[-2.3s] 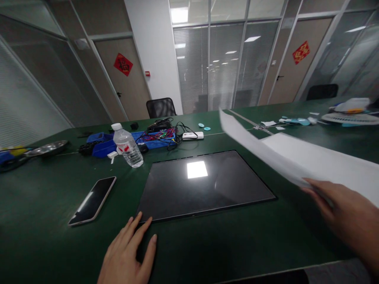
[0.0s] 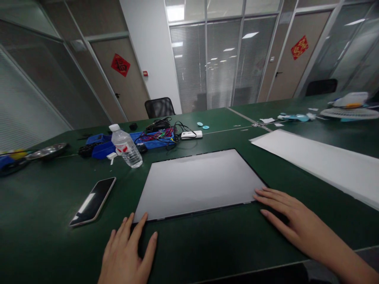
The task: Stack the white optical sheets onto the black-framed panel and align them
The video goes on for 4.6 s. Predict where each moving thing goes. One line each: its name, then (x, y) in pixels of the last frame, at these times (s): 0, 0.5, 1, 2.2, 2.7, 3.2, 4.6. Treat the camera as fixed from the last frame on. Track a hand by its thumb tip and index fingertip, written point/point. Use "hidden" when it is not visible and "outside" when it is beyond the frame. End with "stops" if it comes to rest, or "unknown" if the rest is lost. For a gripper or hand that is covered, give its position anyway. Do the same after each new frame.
glossy translucent optical sheet: (323, 160) (293, 144) (274, 134) (196, 188) stops

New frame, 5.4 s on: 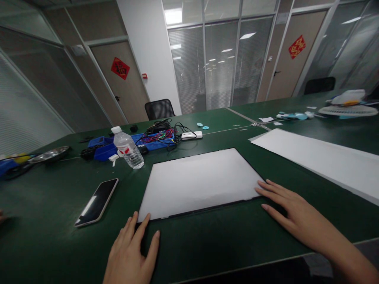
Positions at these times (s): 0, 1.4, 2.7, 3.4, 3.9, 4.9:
black-framed display panel: (199, 183) (199, 183) (205, 182) (208, 181) (206, 181) (204, 175)
glossy translucent optical sheet: (199, 182) (199, 182) (204, 181) (208, 181) (206, 180) (203, 174)
left hand: (155, 233)/(148, 216) (154, 232)/(147, 214) (151, 239)/(153, 214) (156, 236)/(150, 213) (155, 237)/(155, 219) (157, 185)/(154, 181)
right hand: (264, 208)/(255, 190) (265, 207)/(256, 189) (268, 205)/(260, 185) (268, 207)/(263, 199) (266, 210)/(257, 198) (262, 158)/(259, 152)

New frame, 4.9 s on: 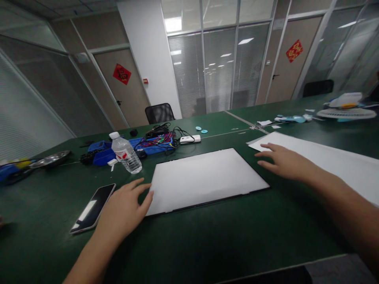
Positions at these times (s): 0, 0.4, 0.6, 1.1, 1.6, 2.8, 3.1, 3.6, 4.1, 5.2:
frosted translucent optical sheet: (326, 159) (326, 159) (311, 158) (272, 147) (213, 164) (201, 176) (200, 176) (202, 177) (171, 187) (171, 187)
opaque white reflector sheet: hidden hidden hidden hidden (279, 146) (279, 146) (279, 146) (279, 146) (281, 147) (228, 167)
left hand: (152, 191)/(150, 186) (145, 172)/(144, 182) (154, 173)/(150, 182) (152, 170)/(149, 182) (154, 174)/(150, 182) (160, 173)/(150, 181) (158, 172)/(151, 180) (158, 173)/(151, 180) stops
right hand: (259, 163)/(256, 156) (262, 152)/(264, 152) (260, 154)/(262, 153) (249, 148)/(252, 150) (209, 184)/(202, 179) (220, 175)/(218, 167) (233, 164)/(228, 160) (236, 162)/(233, 155) (248, 149)/(256, 140) (238, 160)/(227, 160)

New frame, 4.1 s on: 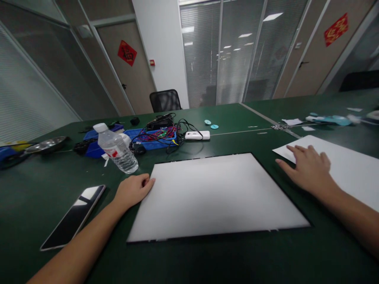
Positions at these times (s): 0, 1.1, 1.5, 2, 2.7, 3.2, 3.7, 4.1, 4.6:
opaque white reflector sheet: (338, 167) (260, 199) (248, 185) (223, 192) (209, 201) stops
right hand: (277, 159)/(287, 148) (274, 186)/(252, 179) (281, 165)/(286, 165) (261, 177)/(267, 174) (254, 185)/(253, 173) (255, 185)/(253, 174) (256, 183)/(254, 172) (256, 182)/(255, 171) (259, 179)/(260, 168)

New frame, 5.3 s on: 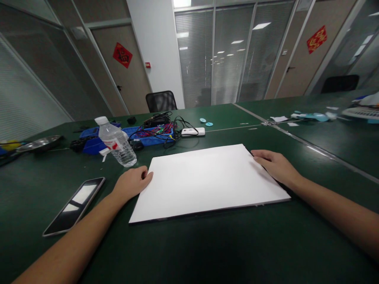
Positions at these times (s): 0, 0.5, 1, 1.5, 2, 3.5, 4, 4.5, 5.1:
black-framed display panel: (204, 182) (208, 175) (207, 176) (209, 169) (210, 169) hidden hidden hidden (196, 183)
opaque white reflector sheet: (204, 181) (208, 172) (207, 173) (209, 164) (210, 163) hidden hidden (351, 150) (351, 150)
left hand: (152, 173)/(145, 179) (151, 173)/(144, 179) (149, 170)/(143, 179) (149, 174)/(153, 160) (149, 175)/(156, 168) (148, 170)/(152, 162) (146, 169)/(150, 164) (148, 166)/(151, 167) (150, 172)/(152, 166)
right hand: (254, 158)/(251, 155) (260, 157)/(260, 140) (261, 156)/(261, 154) (267, 152)/(264, 153) (267, 152)/(265, 153) unknown

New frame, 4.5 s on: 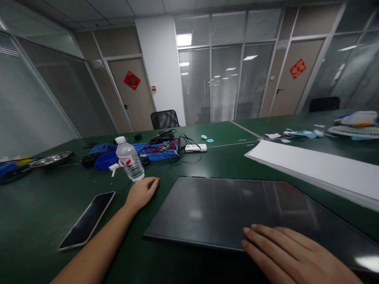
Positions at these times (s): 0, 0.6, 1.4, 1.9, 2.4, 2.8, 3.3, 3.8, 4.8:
opaque white reflector sheet: (323, 166) (323, 166) (323, 166) (323, 166) (280, 160) (271, 164) (206, 192) (206, 195) (203, 194)

